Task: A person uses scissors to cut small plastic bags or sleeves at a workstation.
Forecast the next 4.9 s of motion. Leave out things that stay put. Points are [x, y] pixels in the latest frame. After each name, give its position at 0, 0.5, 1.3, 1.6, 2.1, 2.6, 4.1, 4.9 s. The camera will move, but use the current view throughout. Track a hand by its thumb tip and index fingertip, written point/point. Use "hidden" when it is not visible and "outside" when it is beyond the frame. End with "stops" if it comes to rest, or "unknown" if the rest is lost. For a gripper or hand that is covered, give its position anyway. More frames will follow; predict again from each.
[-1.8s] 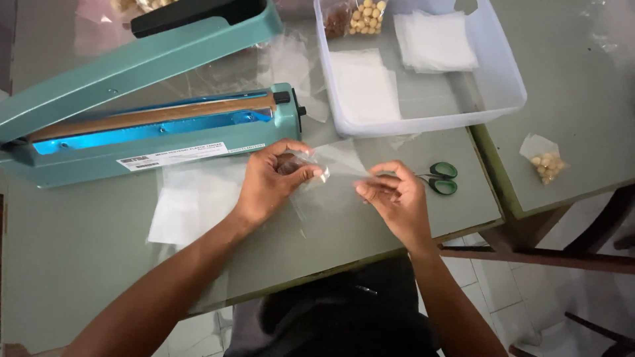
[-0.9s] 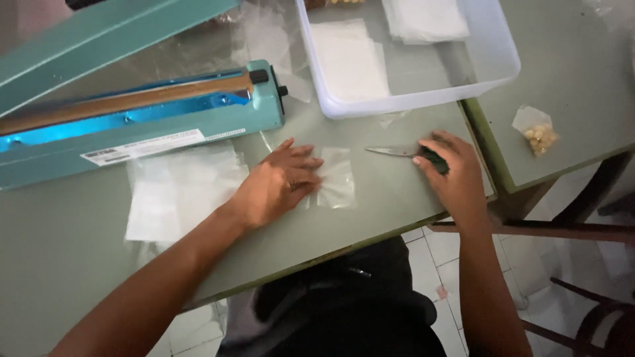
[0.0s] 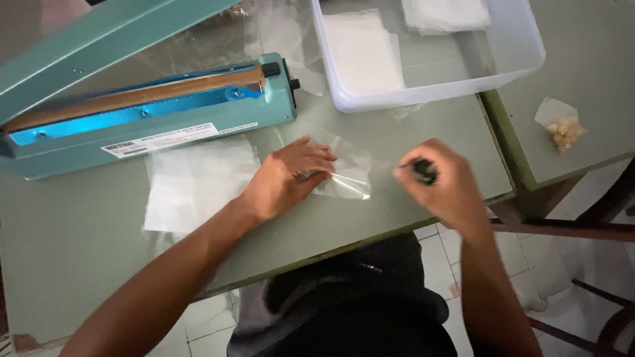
green-handled scissors: [413, 170] [402, 186] [361, 189] [357, 188] [359, 170] [363, 166] [361, 171] [361, 154]
small clear plastic bag: [337, 171] [346, 173] [348, 166] [352, 162] [349, 164] [350, 163] [351, 160] [346, 158]
left hand: [329, 175]/[338, 172] [328, 178]/[337, 177] [335, 193]/[341, 148] [326, 187]/[326, 150] [325, 187]/[319, 129] [326, 188]/[318, 125] [325, 186]/[321, 142] [324, 187]/[323, 146]
right hand: [399, 172]/[403, 168] [398, 192]/[398, 184] [380, 192]/[377, 184] [375, 198]/[373, 187] [376, 179]/[379, 168] [382, 172]/[388, 160] [370, 187]/[383, 182] [365, 173]/[384, 171]

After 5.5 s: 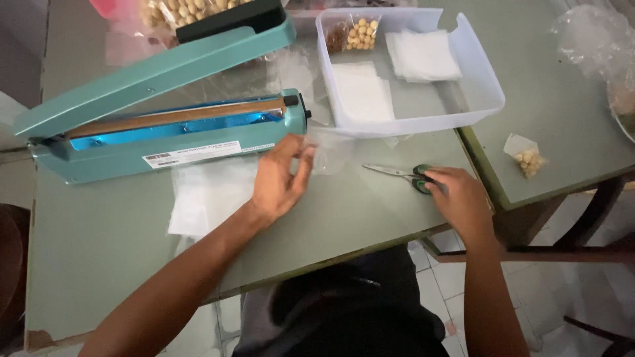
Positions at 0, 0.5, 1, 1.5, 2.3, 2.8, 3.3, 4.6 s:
small clear plastic bag: [328, 151] [357, 149] [440, 40] hidden hidden hidden hidden hidden
small clear plastic bag: hidden hidden hidden hidden [262, 126] [356, 176] [333, 191] [343, 179]
left hand: [311, 149]/[311, 156] [332, 168]/[325, 152] [332, 185]/[327, 182] [333, 190]/[326, 190] [326, 170]/[330, 155] [335, 174]/[335, 163] [327, 172]/[333, 161] [334, 210]/[337, 196]
right hand: [428, 182]/[425, 171] [383, 125]/[380, 123] [455, 36]/[455, 20] [298, 137]/[287, 138] [265, 147]/[266, 133] [352, 200]/[353, 177] [413, 182]/[415, 172] [415, 179]/[418, 177]

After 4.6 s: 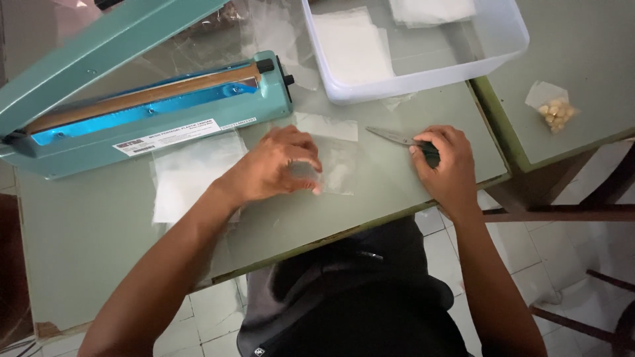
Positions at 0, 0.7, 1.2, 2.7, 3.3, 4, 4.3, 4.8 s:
green-handled scissors: [411, 144] [420, 139] [384, 182] [346, 163] [343, 152] [354, 150] [362, 138] [360, 137]
small clear plastic bag: [325, 154] [326, 152] [325, 143] [318, 134] [323, 133] [339, 139] [339, 138] [343, 144]
left hand: [318, 189]/[320, 174] [319, 177]/[321, 176] [323, 166]/[322, 165] [338, 204]/[348, 156] [338, 206]/[348, 156] [339, 212]/[348, 157] [340, 213]/[349, 159] [338, 213]/[355, 171]
right hand: [412, 146]/[415, 143] [423, 141]/[427, 138] [387, 191]/[389, 180] [350, 166]/[355, 164] [353, 159]/[371, 162] [371, 156]/[390, 160] [377, 147]/[395, 151] [375, 148]/[391, 152]

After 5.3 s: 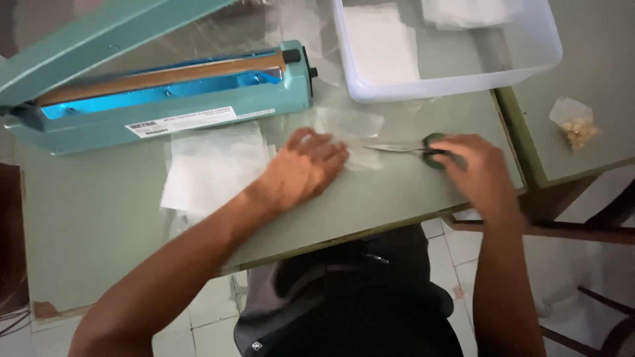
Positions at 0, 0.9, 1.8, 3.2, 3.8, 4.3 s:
green-handled scissors: [413, 150] [433, 152] [433, 152] [433, 152] [418, 153] [447, 148]
small clear plastic bag: [349, 137] [515, 3] hidden hidden hidden hidden
left hand: [339, 170]/[345, 158] [344, 161]/[342, 111] [339, 177]/[339, 153] [336, 147]/[337, 133] [326, 125]/[324, 139] [333, 144]/[328, 138]
right hand: [434, 155]/[432, 148] outside outside [354, 167]/[375, 108] [416, 159]/[419, 142] [442, 148]/[446, 144]

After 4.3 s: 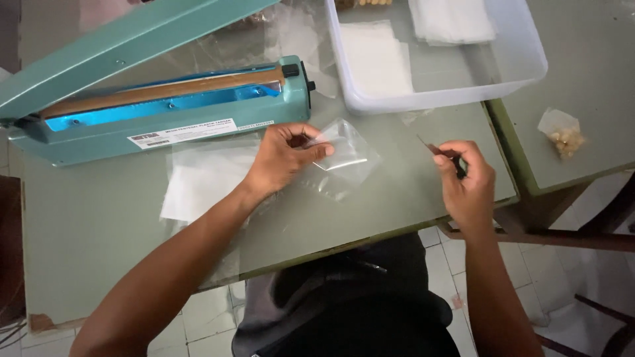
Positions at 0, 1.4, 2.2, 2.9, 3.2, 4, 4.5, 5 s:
green-handled scissors: [440, 155] [367, 184] [356, 192] [365, 184] [366, 179] [370, 167] [372, 161] [378, 152]
small clear plastic bag: [339, 161] [334, 188] [347, 167] [342, 163] [345, 165] [360, 153] stops
left hand: [330, 152]/[326, 146] [330, 176]/[343, 143] [352, 218]/[362, 167] [354, 248]/[365, 169] [353, 248]/[365, 169] [353, 243]/[369, 175] [352, 244]/[370, 180] [350, 244]/[359, 169]
right hand: [435, 154]/[440, 151] [376, 182]/[376, 161] [372, 202]/[373, 190] [368, 194]/[390, 187] [371, 188]/[395, 183] [383, 178]/[397, 171] [387, 172]/[406, 167] [395, 164]/[411, 164]

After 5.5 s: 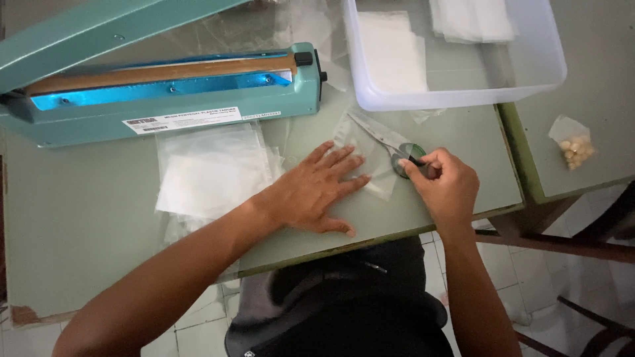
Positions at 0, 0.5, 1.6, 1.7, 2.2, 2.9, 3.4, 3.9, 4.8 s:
green-handled scissors: [388, 146] [389, 145] [419, 171] stops
small clear plastic bag: [370, 153] [370, 155] [357, 140] [361, 149] [417, 101] [475, 3] hidden hidden hidden
left hand: [356, 239]/[369, 179] [353, 220]/[369, 184] [325, 136]/[325, 138] [331, 141]/[329, 141] [360, 180]/[352, 119] [358, 183]/[346, 182] [350, 177]/[339, 185] [345, 169]/[341, 176] [319, 118]/[334, 114]
right hand: [405, 162]/[420, 164] [404, 162]/[424, 165] [452, 174]/[449, 162] [445, 176]/[442, 161] [463, 93]/[454, 101] [495, 4]/outside outside [235, 188]/[199, 153] [370, 130]/[357, 115]

